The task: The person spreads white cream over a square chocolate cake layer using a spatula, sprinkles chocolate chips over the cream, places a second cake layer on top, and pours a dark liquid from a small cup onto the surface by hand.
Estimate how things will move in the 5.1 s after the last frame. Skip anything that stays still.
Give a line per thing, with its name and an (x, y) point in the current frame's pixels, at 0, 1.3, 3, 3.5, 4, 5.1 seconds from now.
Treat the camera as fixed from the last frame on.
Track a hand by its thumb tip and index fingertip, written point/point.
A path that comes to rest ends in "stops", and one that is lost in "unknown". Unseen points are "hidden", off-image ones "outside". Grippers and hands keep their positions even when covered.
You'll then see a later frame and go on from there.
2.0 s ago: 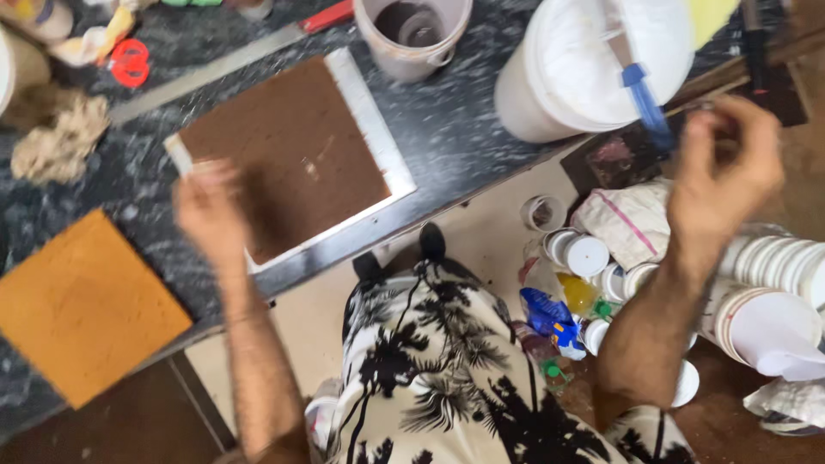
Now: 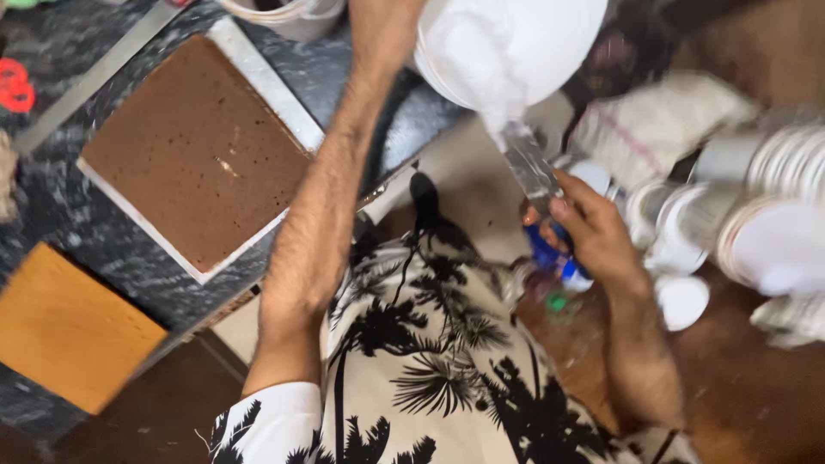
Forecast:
metal spatula with blue handle: (526, 165) (415, 104) (529, 147) (545, 127) (651, 44) (297, 78)
large white bucket of cream: hidden (515, 24) hidden hidden hidden outside
right hand: (552, 204)/(542, 173) (450, 158)/(449, 110) (572, 183)/(549, 158) (581, 152)/(554, 139) (661, 119)/(647, 74) (347, 93)/(308, 78)

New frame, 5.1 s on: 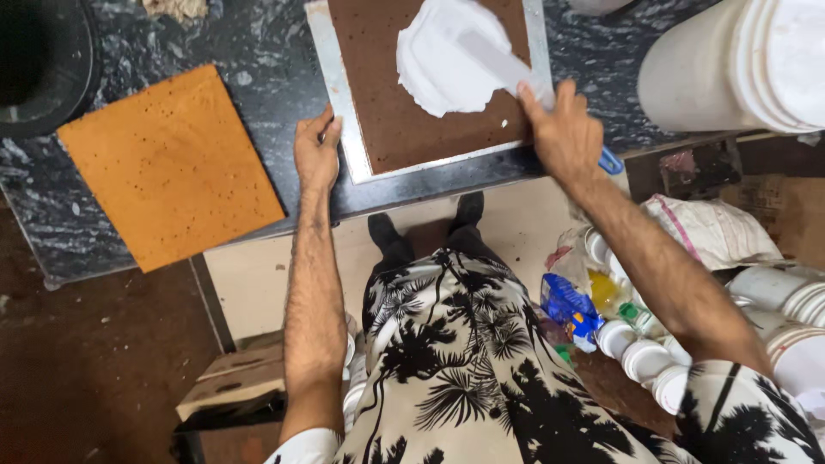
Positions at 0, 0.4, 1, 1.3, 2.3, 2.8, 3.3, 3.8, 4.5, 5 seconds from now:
metal spatula with blue handle: (528, 88) (512, 80) (497, 63) (529, 51) (482, 88) (460, 104) (444, 111) (462, 104) (574, 79) (483, 113)
left hand: (341, 121)/(332, 107) (347, 125)/(334, 112) (350, 123)/(339, 113) (351, 120)/(340, 110) (357, 117)/(349, 104) (364, 120)/(357, 104) (367, 119)/(355, 102) (345, 114)/(330, 103) (370, 123)/(355, 109) (366, 120)/(359, 108)
right hand: (537, 119)/(514, 90) (522, 116)/(507, 88) (494, 100)/(498, 71) (525, 96)/(519, 64) (483, 121)/(472, 92) (450, 138)/(445, 98) (428, 137)/(431, 105) (464, 151)/(466, 123) (562, 117)/(574, 107) (488, 139)/(487, 126)

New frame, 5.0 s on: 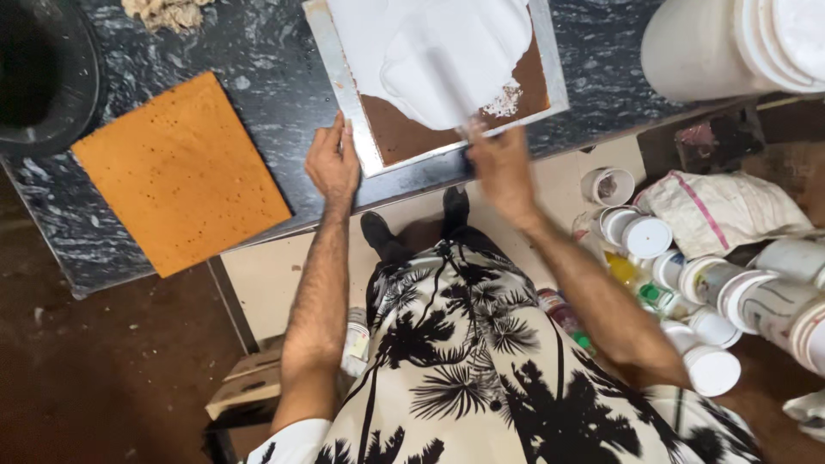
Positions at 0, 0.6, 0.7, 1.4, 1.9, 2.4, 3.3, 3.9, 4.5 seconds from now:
metal spatula with blue handle: (467, 113) (567, 64) (575, 35) (444, 60) (570, 97) (514, 108) (559, 92) (511, 111) (505, 137)
left hand: (348, 126)/(341, 113) (353, 124)/(343, 112) (353, 124)/(343, 112) (352, 123)/(346, 111) (352, 121)/(344, 107) (348, 118)/(337, 103) (321, 112)/(307, 100) stops
right hand: (473, 141)/(471, 127) (579, 97)/(570, 66) (586, 80)/(572, 49) (460, 103)/(451, 76) (566, 130)/(562, 102) (526, 140)/(518, 117) (546, 128)/(551, 101) (531, 168)/(526, 145) (517, 173)/(513, 153)

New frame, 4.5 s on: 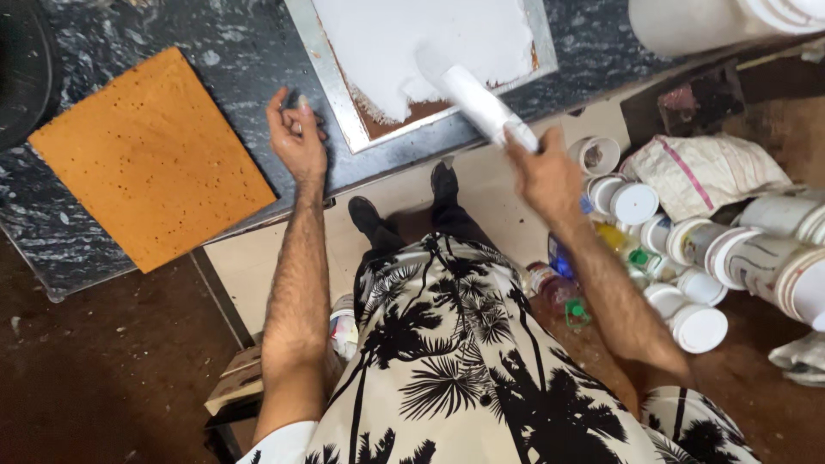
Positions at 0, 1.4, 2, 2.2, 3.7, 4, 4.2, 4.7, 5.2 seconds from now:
metal spatula with blue handle: (496, 121) (498, 103) outside outside outside outside outside outside (756, 99)
left hand: (304, 104)/(286, 90) (314, 104)/(294, 88) (343, 98)/(321, 88) (353, 96)/(331, 86) (361, 74)/(333, 58) (362, 74)/(334, 58) (359, 72)/(331, 56) (311, 104)/(291, 90) (280, 103)/(258, 95)
right hand: (510, 159)/(505, 138) (513, 153)/(512, 129) (596, 18)/outside outside outside outside outside (747, 23)/outside (740, 186)/(754, 124)

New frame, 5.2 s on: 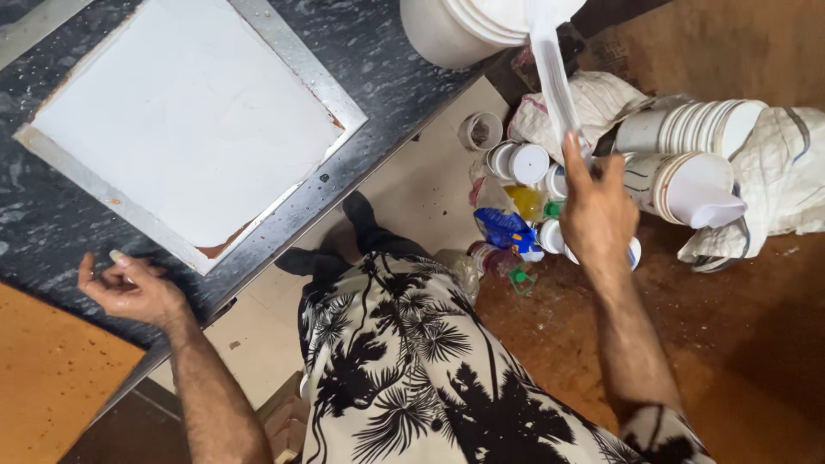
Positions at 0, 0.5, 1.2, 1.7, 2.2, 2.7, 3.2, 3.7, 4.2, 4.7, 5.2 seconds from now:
metal spatula with blue handle: (562, 110) (573, 51) (685, 17) (598, 51) (372, 131) (347, 150) (412, 104) (426, 76) outside (469, 41) (456, 55)
left hand: (119, 255)/(92, 255) (108, 256)/(83, 258) (113, 248)/(86, 246) (170, 227)/(140, 224) (178, 163)/(150, 154) (188, 167)/(157, 155) (184, 168)/(154, 158) (189, 170)/(160, 162) (216, 156)/(187, 155) (214, 151)/(182, 153) (220, 146)/(188, 147)
right hand: (581, 191)/(568, 136) (588, 29)/(573, 56) (662, 118)/(651, 112) (624, 86)/(608, 51) (396, 172)/(388, 150) (367, 187)/(352, 164) (421, 144)/(412, 114) (441, 123)/(438, 95) (436, 35)/(422, 2) (506, 50)/(482, 45) (475, 90)/(464, 62)

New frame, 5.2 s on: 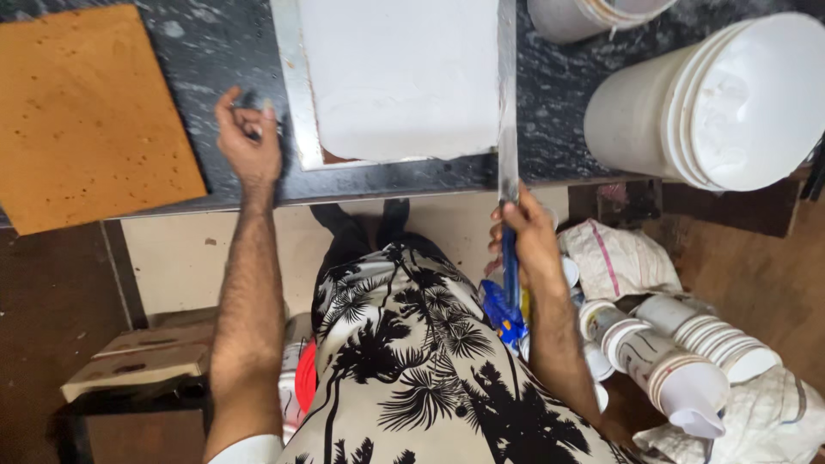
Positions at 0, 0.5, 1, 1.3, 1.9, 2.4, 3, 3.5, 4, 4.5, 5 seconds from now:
metal spatula with blue handle: (508, 168) (457, 131) (386, 82) (329, 41) (335, 122) (549, 127) (396, 174) (406, 176) (374, 153) (369, 154) (391, 151)
left hand: (266, 106)/(236, 88) (289, 108)/(260, 86) (291, 106)/(261, 83) (289, 100)/(256, 76) (262, 93)/(248, 107) (244, 98)/(232, 114) (255, 87)/(230, 69) (258, 84)/(237, 64) stops
right hand: (507, 204)/(510, 177) (623, 23)/outside (412, 73)/(409, 22) (354, 102)/(366, 46) (381, 125)/(370, 100) (586, 171)/(568, 156) (406, 206)/(404, 188) (416, 209)/(418, 189) (390, 201)/(372, 161) (393, 196)/(386, 171) (402, 196)/(396, 171)

